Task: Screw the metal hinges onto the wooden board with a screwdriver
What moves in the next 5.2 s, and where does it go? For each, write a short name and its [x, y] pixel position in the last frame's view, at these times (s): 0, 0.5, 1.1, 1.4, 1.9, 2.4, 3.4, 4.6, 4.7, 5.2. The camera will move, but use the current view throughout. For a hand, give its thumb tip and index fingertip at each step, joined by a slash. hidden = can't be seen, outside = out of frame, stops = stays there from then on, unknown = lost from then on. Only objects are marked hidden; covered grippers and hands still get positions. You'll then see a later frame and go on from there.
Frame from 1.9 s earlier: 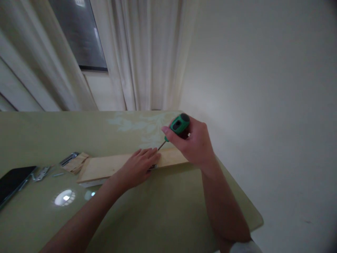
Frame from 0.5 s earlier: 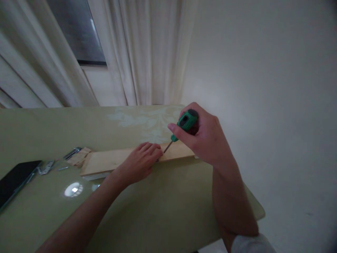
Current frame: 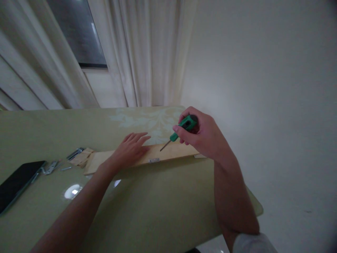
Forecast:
green and black screwdriver: [181, 130] [187, 156] [186, 158] [187, 155] [187, 157] [189, 152] [183, 157] [184, 156] stops
right hand: [172, 129]/[180, 124] [189, 154]/[189, 153] [191, 153]/[189, 154] [192, 150]/[191, 152] [192, 150]/[190, 154] [196, 147]/[193, 150] [187, 151]/[186, 156] [190, 149]/[187, 153] stops

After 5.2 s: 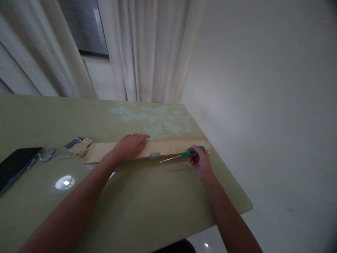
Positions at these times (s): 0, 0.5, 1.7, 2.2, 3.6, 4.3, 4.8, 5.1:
green and black screwdriver: [186, 154] [185, 152] [191, 148] [180, 125] [156, 135] [154, 134] [159, 137] [159, 137]
left hand: [146, 140]/[148, 138] [146, 140]/[148, 138] [147, 140]/[149, 140] [152, 166]/[151, 158] [148, 157]/[147, 153] stops
right hand: [192, 144]/[188, 152] [194, 144]/[188, 149] [203, 141]/[198, 145] [174, 110]/[180, 116] [149, 132]/[155, 129] [149, 134]/[147, 127] [153, 131]/[158, 131] [153, 129]/[158, 129]

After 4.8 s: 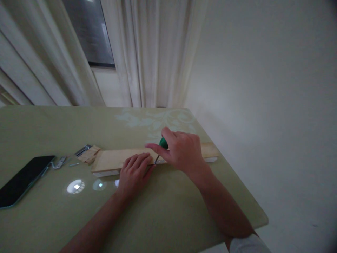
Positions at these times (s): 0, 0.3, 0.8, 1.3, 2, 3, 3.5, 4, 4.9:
green and black screwdriver: [163, 145] [163, 145] [161, 147] [160, 148] [158, 146] [163, 144] [156, 143] [153, 151] [165, 142]
right hand: [156, 140]/[161, 139] [156, 138]/[161, 137] [155, 140]/[162, 140] [155, 146]/[154, 143] [155, 139]/[153, 135] [158, 129]/[167, 130] [153, 142]/[150, 139] [147, 146]/[148, 140] [160, 129]/[167, 131]

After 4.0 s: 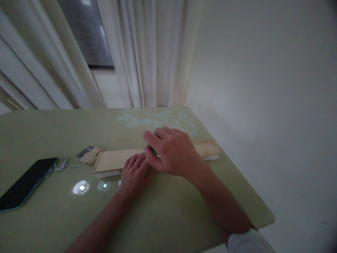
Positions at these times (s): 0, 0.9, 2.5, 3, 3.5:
green and black screwdriver: [152, 150] [165, 141] [156, 143] [159, 140] [161, 145]
right hand: [146, 145]/[147, 139] [159, 128]/[166, 130] [151, 144]/[151, 142] [152, 137]/[154, 134] [152, 135]/[160, 135]

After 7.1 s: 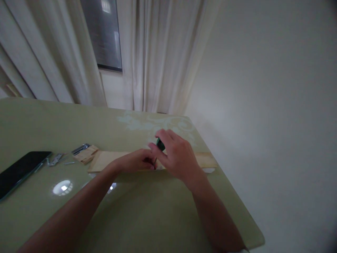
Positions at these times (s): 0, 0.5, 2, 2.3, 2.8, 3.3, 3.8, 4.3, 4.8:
right hand: [154, 145]/[154, 140] [158, 146]/[150, 129] [156, 144]/[153, 131] [154, 145]/[156, 131] [159, 143]/[155, 133] [155, 142]/[161, 143] [155, 140]/[162, 142] [153, 141]/[157, 138] [150, 144]/[152, 136]

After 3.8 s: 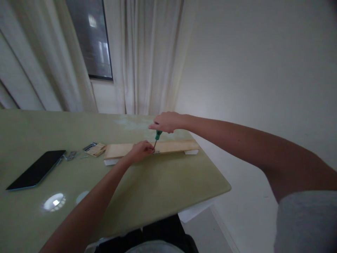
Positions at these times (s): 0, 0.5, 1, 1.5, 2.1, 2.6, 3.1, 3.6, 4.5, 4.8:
green and black screwdriver: [157, 136] [156, 135] [153, 135] [157, 135] [154, 134] [160, 136] [156, 135] [152, 135] [155, 130] [161, 126]
right hand: [153, 129]/[158, 130] [151, 129]/[154, 128] [150, 132]/[150, 128] [148, 131]/[155, 129] [154, 133]/[152, 130] [152, 133]/[156, 130] [146, 131]/[150, 126] [144, 129]/[146, 128] [152, 130]/[148, 124] [160, 123]/[158, 116]

